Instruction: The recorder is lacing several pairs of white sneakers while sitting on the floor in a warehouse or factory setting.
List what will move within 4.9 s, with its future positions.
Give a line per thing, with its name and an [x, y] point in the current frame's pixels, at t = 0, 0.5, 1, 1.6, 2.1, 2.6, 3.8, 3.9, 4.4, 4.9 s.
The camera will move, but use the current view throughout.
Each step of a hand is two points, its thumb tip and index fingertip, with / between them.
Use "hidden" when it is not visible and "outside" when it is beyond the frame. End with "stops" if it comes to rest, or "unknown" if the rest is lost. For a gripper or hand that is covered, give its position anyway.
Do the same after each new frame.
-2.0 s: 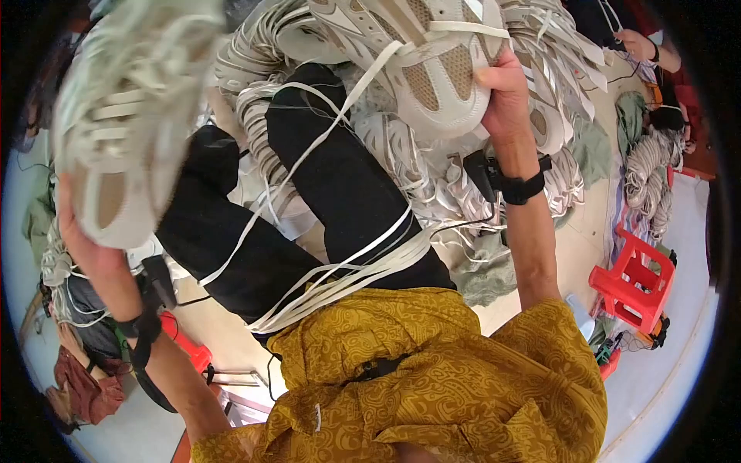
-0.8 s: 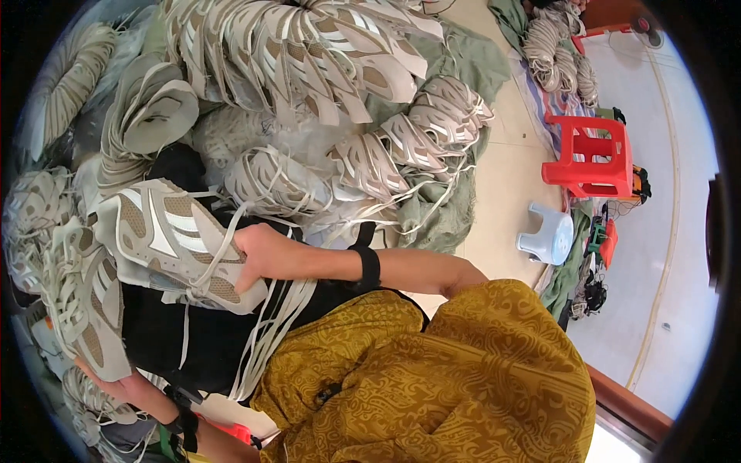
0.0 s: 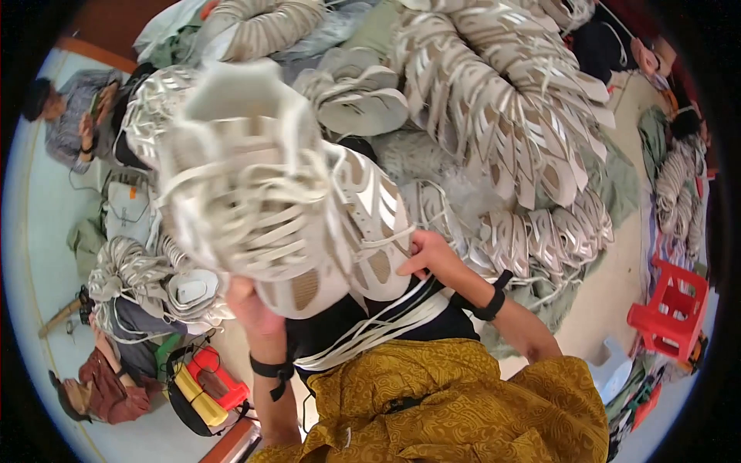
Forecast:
laced white and beige sneaker upper: [249, 197] [270, 174] [331, 213] [337, 217] [302, 190] [340, 210] [353, 208] [351, 210] [362, 215] [349, 222]
partly laced white and beige sneaker upper: [368, 220] [382, 238] [395, 222] [387, 226] [381, 229] [390, 294] [393, 282] hidden hidden hidden
white shoelace, fully threaded: [257, 214] [270, 174] [331, 217] [347, 224] [291, 175] [329, 199] [358, 198] [358, 198] [374, 196] [357, 213]
white shoelace, long loose ends: [382, 241] [396, 239] [286, 300] [345, 273] [398, 248] [274, 311] [297, 300] [297, 300] [300, 292] [306, 314]
left hand: [246, 277]/[244, 239] [242, 247]/[257, 213] [322, 265]/[328, 242] [285, 226]/[301, 204] [237, 187]/[247, 170] [289, 224]/[294, 209] [345, 238]/[358, 237] [347, 244]/[358, 240] [359, 263]/[372, 262] [288, 326]/[279, 316]
right hand: [400, 271]/[399, 257] [396, 274]/[394, 257] [400, 261]/[403, 247] [400, 281]/[397, 267] [401, 282]/[403, 269] [401, 288]/[397, 274] [340, 164]/[332, 139] [342, 160]/[336, 136] [352, 160]/[342, 140] [345, 171]/[328, 159]

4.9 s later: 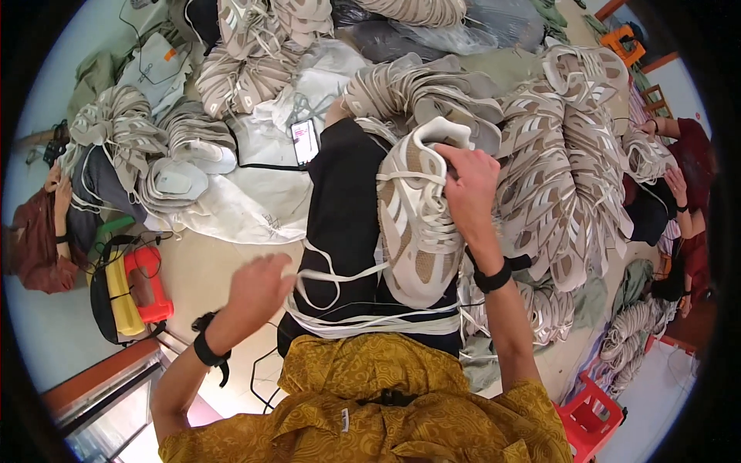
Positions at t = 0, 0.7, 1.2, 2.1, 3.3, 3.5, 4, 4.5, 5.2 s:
left hand: [292, 278]/[287, 263] [383, 219]/[384, 197] [374, 225]/[376, 210] [402, 177]/[411, 168] [389, 190]/[400, 183] [391, 182]/[400, 173] [398, 167]/[402, 157] [392, 173]/[398, 159] [391, 174]/[397, 160]
right hand: [444, 168]/[442, 150] [468, 172]/[465, 144] [449, 170]/[446, 142] [473, 196]/[472, 161] [457, 199]/[455, 190] [454, 196]/[454, 190] [454, 236]/[456, 232] [449, 200]/[443, 178] [408, 306]/[404, 295]

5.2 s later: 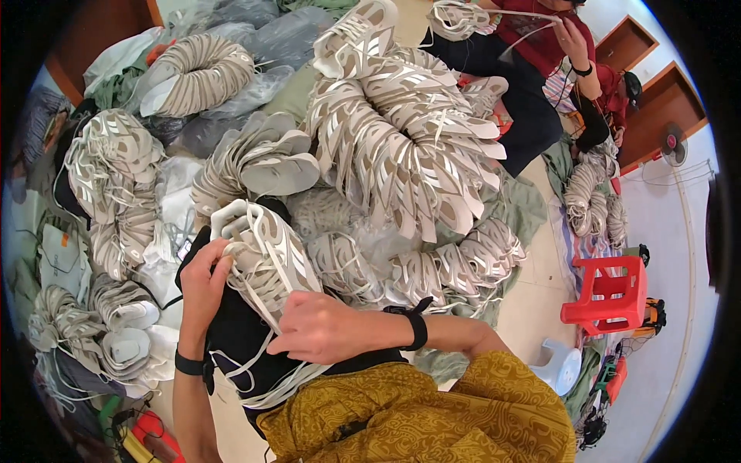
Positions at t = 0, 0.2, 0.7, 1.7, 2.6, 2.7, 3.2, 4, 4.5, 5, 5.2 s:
white shoelace, fully threaded: [264, 278] [262, 273] [269, 277] [272, 280] [260, 290] [265, 291] [262, 272] [245, 277] [261, 280] [266, 295] [255, 285]
left hand: [229, 260]/[229, 247] [228, 259]/[227, 247] [232, 261]/[229, 251] [233, 260]/[230, 248] [248, 285]/[238, 284] [255, 288]/[245, 287] [303, 317]/[298, 299] [229, 275]/[223, 266] [231, 270]/[225, 264] [228, 269]/[222, 270] [219, 271]/[217, 272]
right hand: [295, 352]/[280, 347] [302, 325]/[283, 315] [318, 346]/[302, 343] [346, 359]/[326, 353] [256, 282]/[229, 267] [262, 282]/[236, 270] [261, 266]/[242, 254] [248, 277]/[220, 250] [254, 277]/[230, 257] [250, 288]/[233, 277] [251, 287]/[233, 276]

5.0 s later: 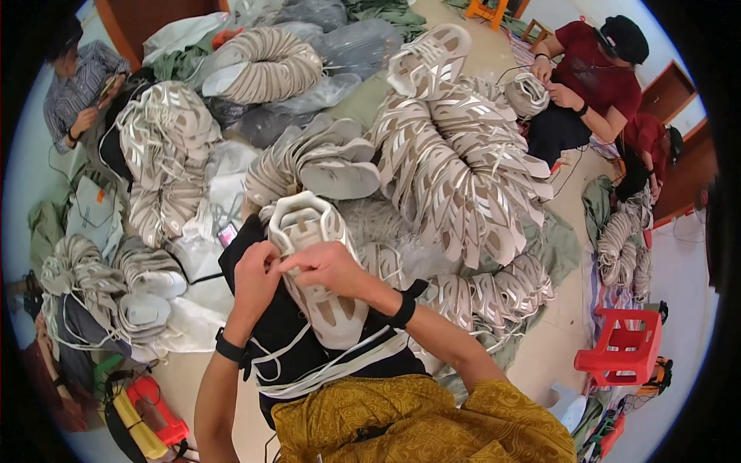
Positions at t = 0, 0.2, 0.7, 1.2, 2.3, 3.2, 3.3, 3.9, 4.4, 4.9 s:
white shoelace, fully threaded: [313, 289] [303, 278] [279, 252] [320, 295] [308, 270] [323, 272] [324, 272] [317, 277] [327, 271] [335, 271]
left hand: [277, 258]/[272, 257] [268, 257]/[267, 259] [180, 193]/[193, 178] [300, 267]/[303, 281] [321, 335]/[327, 332] [306, 252]/[313, 232] [305, 251]/[311, 232] [298, 257]/[302, 244] [309, 256]/[310, 253] [314, 260]/[310, 255]
right hand: [300, 280]/[284, 266] [300, 279]/[285, 265] [300, 280]/[288, 272] [309, 292]/[305, 290] [305, 299]/[293, 295] [348, 249]/[323, 237] [347, 249]/[324, 239] [343, 284]/[323, 270] [354, 274]/[341, 272] [361, 299]/[349, 294]

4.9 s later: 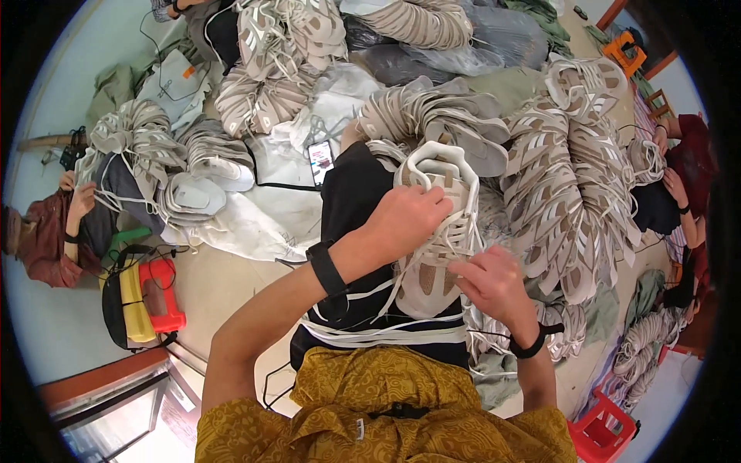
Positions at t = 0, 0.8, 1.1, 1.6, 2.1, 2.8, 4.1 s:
white shoelace, fully threaded: [452, 237] [452, 231] [444, 223] [445, 227] [453, 225] [444, 225] [419, 236]
left hand: [434, 216]/[435, 211] [431, 225]/[423, 215] [432, 207]/[424, 204] [408, 114]/[408, 103] [428, 215]/[441, 204] [397, 196]/[410, 185] [418, 263]/[412, 263]
right hand: [462, 276]/[457, 267] [482, 242]/[481, 218] [460, 220]/[468, 178] [476, 254]/[471, 239] [494, 286]/[496, 270] [488, 265]/[484, 250] [437, 240]/[435, 211]

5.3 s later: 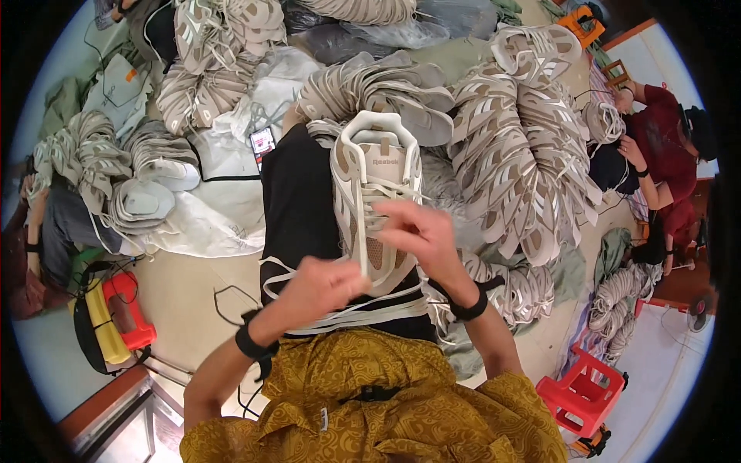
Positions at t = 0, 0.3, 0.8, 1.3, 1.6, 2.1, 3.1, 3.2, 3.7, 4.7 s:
white shoelace, fully threaded: [366, 226] [384, 274] [376, 212] [364, 240] [347, 190] [376, 202] [400, 176] [399, 174] [385, 202] [379, 214]
left hand: [366, 280]/[360, 287] [387, 325]/[379, 321] [354, 216]/[367, 227] [310, 209]/[319, 222] [176, 71]/[199, 65] [338, 194]/[352, 166] [362, 103]/[366, 96] [355, 137]/[357, 130] [362, 195]/[371, 182] [373, 198]/[374, 197]
right hand: [376, 244]/[369, 215] [354, 228]/[344, 212] [363, 278]/[351, 274] [403, 268]/[398, 246] [417, 226]/[427, 182] [418, 224]/[418, 185] [514, 117]/[529, 72] [502, 125]/[519, 86] [409, 196]/[393, 172] [381, 202]/[369, 163]

